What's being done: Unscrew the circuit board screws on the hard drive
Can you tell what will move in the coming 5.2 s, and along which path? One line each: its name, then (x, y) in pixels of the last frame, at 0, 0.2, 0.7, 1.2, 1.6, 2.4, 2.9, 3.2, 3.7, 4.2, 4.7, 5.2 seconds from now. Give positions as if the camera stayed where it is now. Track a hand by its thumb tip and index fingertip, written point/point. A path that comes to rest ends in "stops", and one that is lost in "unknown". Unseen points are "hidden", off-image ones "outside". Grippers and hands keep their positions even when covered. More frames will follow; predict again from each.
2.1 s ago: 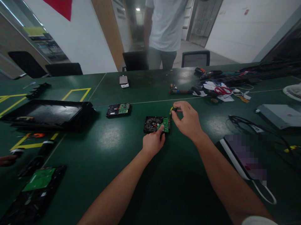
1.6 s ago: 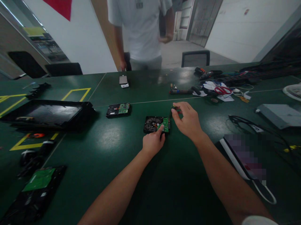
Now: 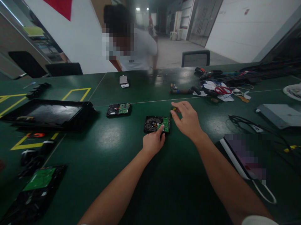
yellow and black screwdriver: (174, 109) (175, 109) (173, 109) (176, 111) (172, 112) (178, 111) (172, 116) (172, 114) (171, 115) (173, 112) (176, 112) (173, 112)
right hand: (174, 112)/(171, 105) (174, 111)/(172, 105) (173, 111)/(170, 105) (169, 113)/(173, 111) (175, 107)/(168, 107) (171, 111)/(169, 110) (171, 110)/(170, 112) (174, 106)/(170, 111) (171, 110)/(170, 112) (175, 106)/(169, 108) (171, 111)/(169, 109) (170, 114)/(168, 106)

